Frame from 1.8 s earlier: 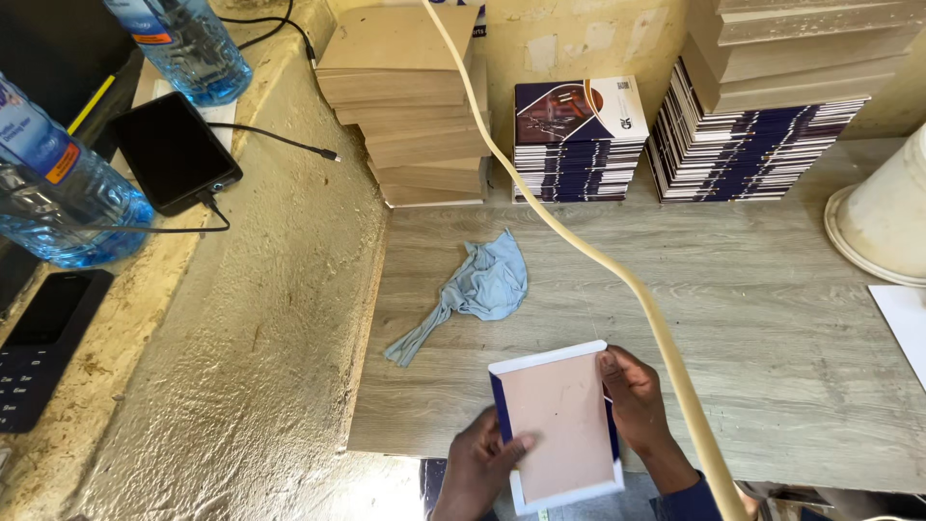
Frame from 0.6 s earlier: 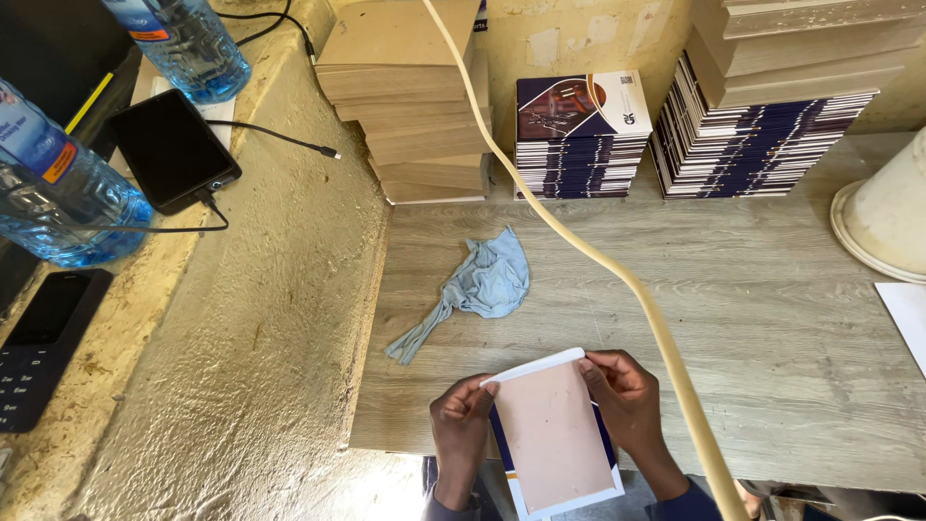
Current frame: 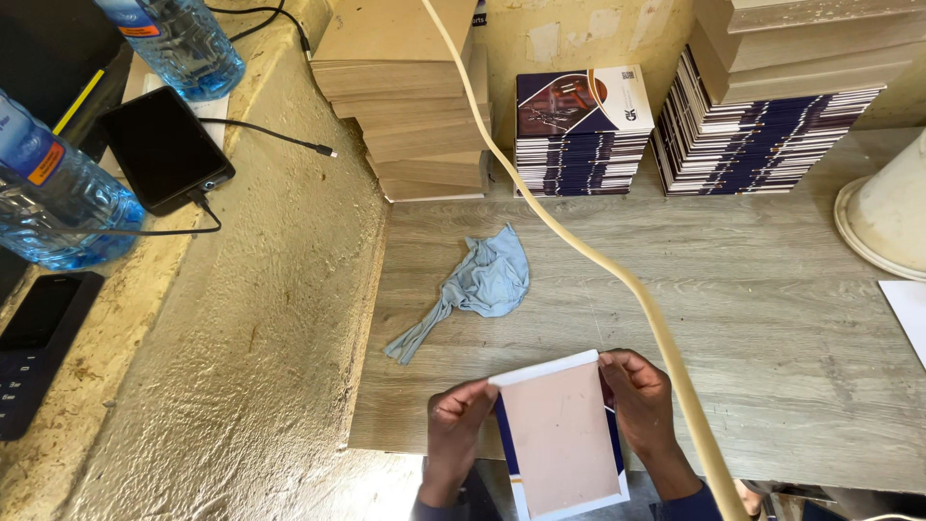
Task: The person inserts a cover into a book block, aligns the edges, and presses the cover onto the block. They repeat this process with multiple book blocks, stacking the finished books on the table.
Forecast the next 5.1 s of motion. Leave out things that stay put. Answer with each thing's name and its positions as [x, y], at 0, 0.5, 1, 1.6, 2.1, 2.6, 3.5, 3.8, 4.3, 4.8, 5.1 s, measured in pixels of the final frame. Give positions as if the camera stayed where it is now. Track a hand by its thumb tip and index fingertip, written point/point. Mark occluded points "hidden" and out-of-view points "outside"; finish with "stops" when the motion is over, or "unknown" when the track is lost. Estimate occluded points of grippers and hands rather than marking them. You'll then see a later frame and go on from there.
purple printed cover board: [560, 437] [570, 425] [551, 418] [549, 414] [548, 410] [547, 417] [595, 449] [610, 398] [583, 351] [580, 373] [583, 395]
light blue cloth rag: [488, 279] [488, 279] [488, 279] [488, 279] [546, 307] [554, 304] [491, 294] stops
left hand: [495, 396]/[503, 389] [504, 383]/[519, 369] [499, 349]/[515, 347] [528, 367]/[524, 337] [528, 373]/[525, 349] [529, 376]/[521, 358] [562, 412]/[562, 387] [535, 420]/[544, 414] [534, 434]/[542, 445] [523, 436]/[530, 458] [533, 455]/[545, 444]
right hand: [606, 367]/[598, 377] [624, 367]/[617, 374] [594, 358]/[581, 353] [554, 379]/[560, 375] [560, 352]/[569, 362] [566, 349]/[563, 359] [623, 499]/outside [653, 447]/[654, 465] [623, 421]/[612, 431] [618, 443]/[613, 460] [622, 451]/[613, 472]

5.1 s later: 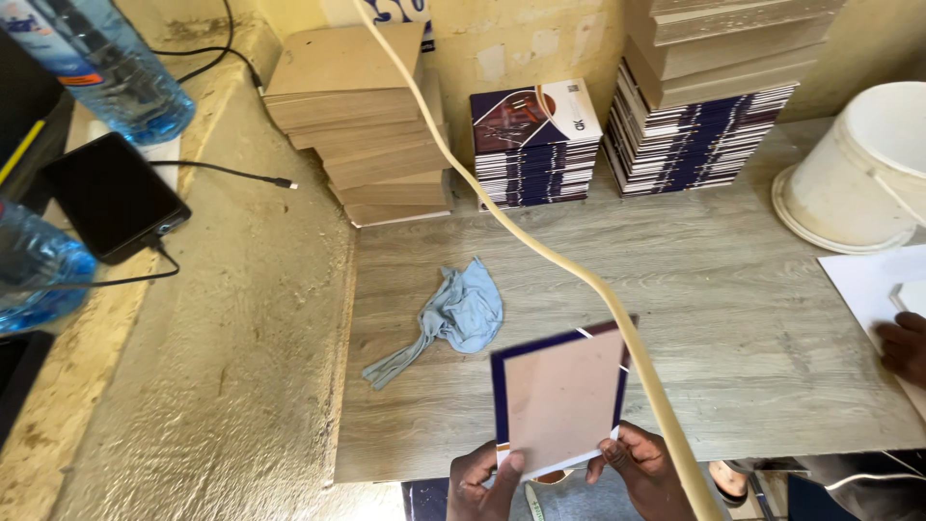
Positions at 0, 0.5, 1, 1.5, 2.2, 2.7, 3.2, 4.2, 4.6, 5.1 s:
purple printed cover board: [561, 401] [545, 437] [563, 475] [566, 481] [567, 470] [557, 392] [539, 394] [534, 407] [537, 417] [541, 444]
left hand: [519, 467]/[529, 454] [484, 459]/[502, 442] [518, 456]/[529, 454] [519, 457]/[537, 434] [519, 449]/[532, 453] [566, 477]/[563, 438] [494, 466]/[505, 455] [486, 470]/[503, 457] [485, 476]/[503, 461] [482, 479]/[496, 459]
right hand: [605, 451]/[599, 474] [607, 447]/[616, 475] [624, 446]/[625, 476] [628, 440]/[591, 442] [634, 422]/[633, 430] [629, 409]/[619, 402] [625, 433]/[580, 400] [581, 459]/[562, 461] [584, 467]/[561, 462] [582, 469]/[564, 483]

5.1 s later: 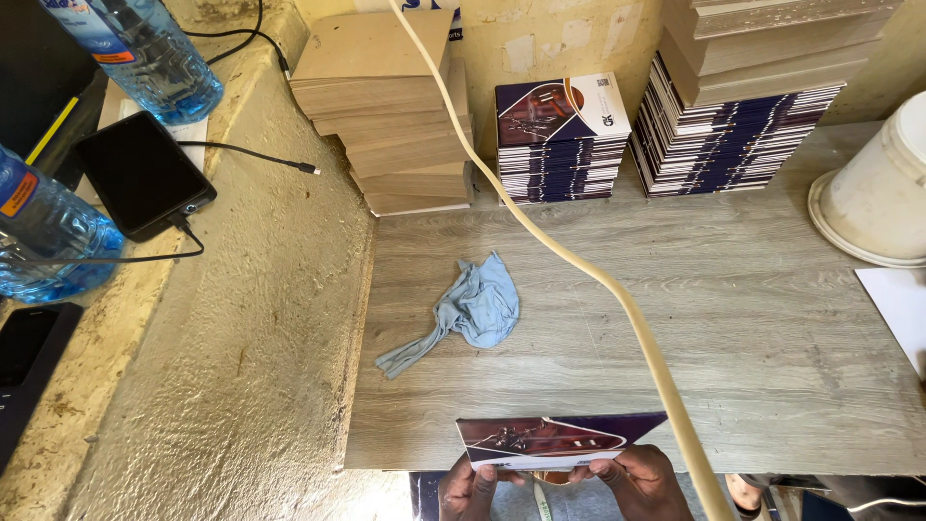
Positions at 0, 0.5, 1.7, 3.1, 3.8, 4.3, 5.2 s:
purple printed cover board: [553, 441] [561, 466] [545, 407] [544, 402] [543, 398] stops
right hand: [595, 469]/[575, 482] [596, 478]/[579, 480] [597, 471]/[575, 485] [595, 469]/[569, 463] [598, 465]/[576, 484] [597, 466]/[568, 454] [596, 468]/[569, 455]

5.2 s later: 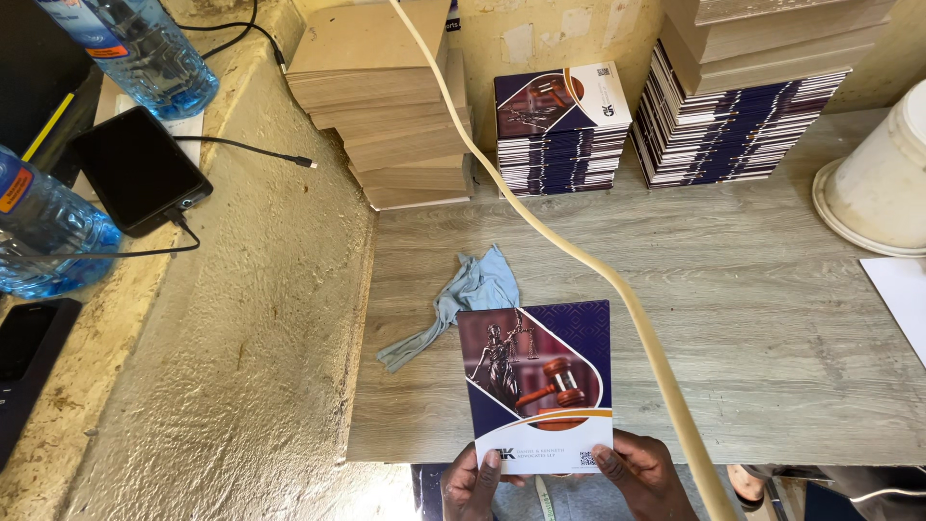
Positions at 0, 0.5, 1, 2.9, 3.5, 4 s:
purple printed cover board: [538, 389] [538, 390] [537, 388] [567, 99] stops
purple printed cover board: hidden hidden [796, 338] [788, 346] [791, 349] [602, 458]
left hand: [497, 461]/[511, 446] [497, 462]/[511, 446] [496, 460]/[510, 443] [735, 465]/[734, 443] [723, 448]/[724, 414] unknown
right hand: [596, 460]/[569, 447] [596, 460]/[568, 446] [594, 458]/[566, 446] [833, 326]/[834, 341] [858, 380]/[877, 359] [612, 435]/[608, 441]

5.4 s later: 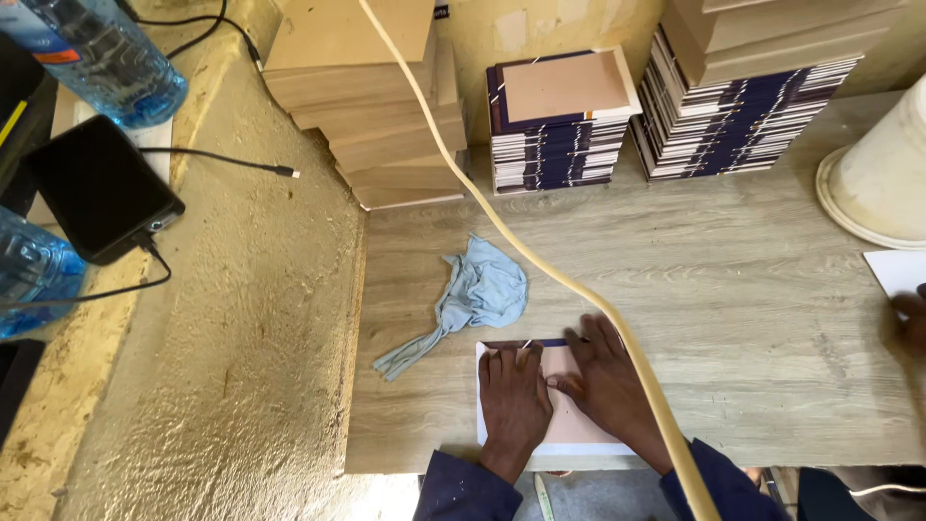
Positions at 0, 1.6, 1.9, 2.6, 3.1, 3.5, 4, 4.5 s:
purple printed cover board: [558, 397] [558, 399] [568, 432] [570, 447] [548, 375] stops
light blue cloth rag: [482, 289] [454, 306] [465, 271] stops
left hand: [541, 383]/[539, 353] [545, 397]/[538, 378] [603, 497]/[588, 470] [531, 439]/[532, 424] [491, 353]/[481, 340] [514, 376]/[508, 346] [521, 381]/[521, 342] [527, 371]/[522, 338]
right hand: [552, 393]/[564, 344] [472, 343]/[472, 349] [588, 365]/[596, 372] [620, 431]/[630, 434] [561, 356]/[576, 330] [526, 363]/[528, 358] [541, 386]/[556, 367] [480, 320]/[473, 321]

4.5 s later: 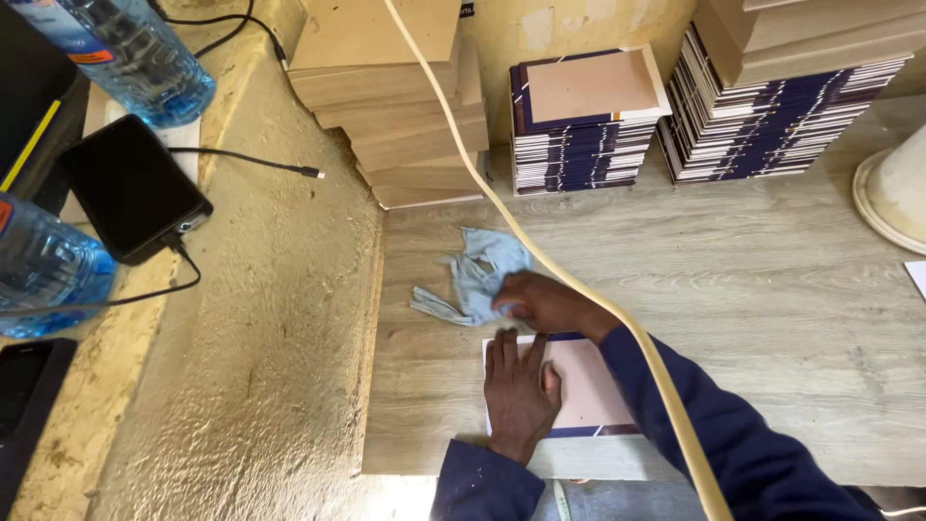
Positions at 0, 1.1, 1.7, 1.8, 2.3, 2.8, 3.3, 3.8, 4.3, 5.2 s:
purple printed cover board: [567, 385] [564, 384] [584, 451] [581, 447] [578, 440] [588, 443] [586, 434] [570, 436] [558, 427] [561, 429]
light blue cloth rag: [485, 274] [476, 290] [482, 292] [482, 292] [482, 292] [482, 292] [482, 292] [482, 292] [482, 292] [522, 308]
left hand: [547, 373]/[542, 340] [568, 389]/[550, 400] [594, 508]/[583, 472] [538, 431]/[539, 421] [506, 400]/[506, 387] [519, 413]/[522, 394] [514, 402]/[530, 390] [510, 376]/[519, 365] [515, 369]/[518, 362] [532, 395]/[530, 360]
right hand: [499, 321]/[492, 322] [481, 333]/[489, 343] [610, 372]/[616, 396] [615, 369]/[621, 387] [611, 371]/[605, 363] [626, 367]/[625, 368] [634, 369]/[632, 370] [606, 360]/[605, 369] [549, 384]/[561, 365] [567, 356]/[568, 370]

